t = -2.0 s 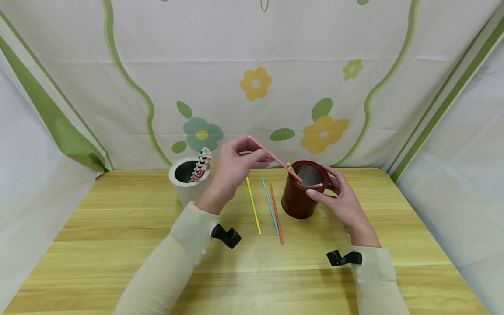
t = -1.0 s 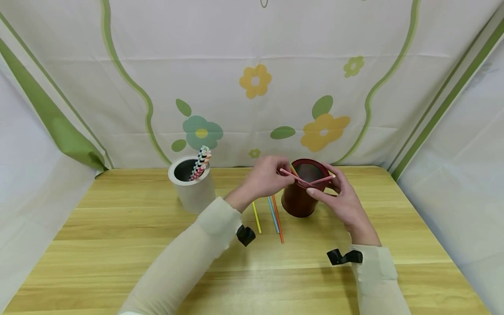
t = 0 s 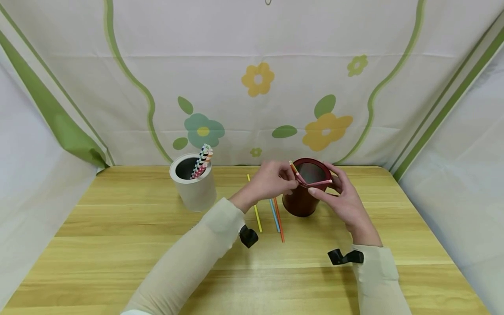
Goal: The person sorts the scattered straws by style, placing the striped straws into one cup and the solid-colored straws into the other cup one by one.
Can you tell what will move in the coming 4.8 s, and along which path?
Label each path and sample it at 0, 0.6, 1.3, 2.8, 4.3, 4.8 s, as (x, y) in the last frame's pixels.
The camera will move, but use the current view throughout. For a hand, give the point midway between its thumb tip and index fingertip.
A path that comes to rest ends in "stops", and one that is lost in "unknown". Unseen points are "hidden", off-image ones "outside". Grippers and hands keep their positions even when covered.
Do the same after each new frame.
yellow straw: (256, 208) (256, 208) (256, 208) (253, 206) (257, 181) (258, 181)
left hand: (297, 187) (286, 196) (253, 199) (252, 195) (255, 170) (255, 177)

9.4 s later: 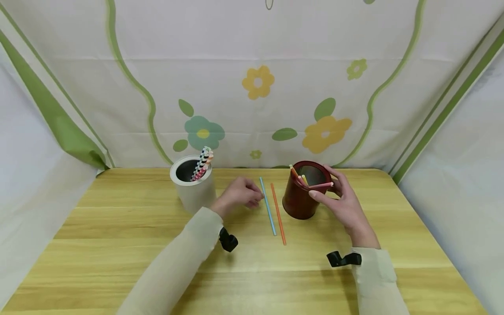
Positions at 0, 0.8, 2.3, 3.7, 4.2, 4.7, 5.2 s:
light blue straw: (268, 206) (268, 206) (263, 209) (260, 202) (256, 190) (257, 194) (257, 179)
left hand: (262, 198) (261, 197) (263, 198) (260, 184) (252, 177) (250, 188) (247, 172)

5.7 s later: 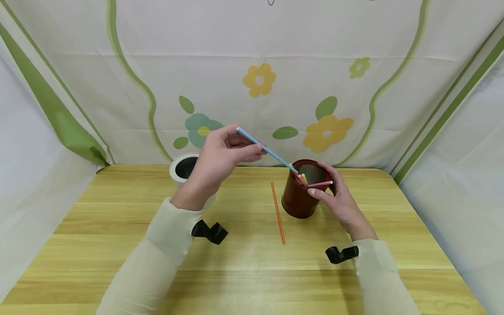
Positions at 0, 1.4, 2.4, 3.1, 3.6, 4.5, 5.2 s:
light blue straw: (269, 151) (296, 176) (294, 172) (294, 172) (297, 177) hidden hidden
left hand: (259, 147) (296, 180) (298, 177) (299, 179) (289, 186) (269, 197) (273, 199)

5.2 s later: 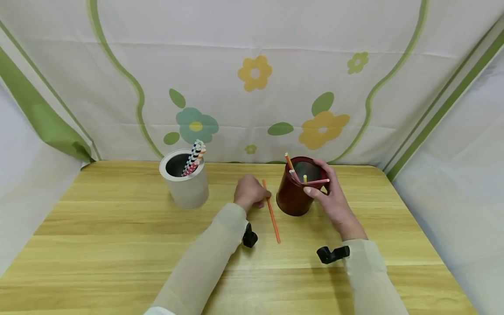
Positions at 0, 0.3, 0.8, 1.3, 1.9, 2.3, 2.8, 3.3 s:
orange straw: (271, 211) (268, 212) (267, 213) (266, 214) (259, 215) (260, 205) (261, 184) (259, 160)
left hand: (268, 197) (268, 197) (268, 197) (265, 194) (258, 190) (257, 182) (251, 167) (250, 148)

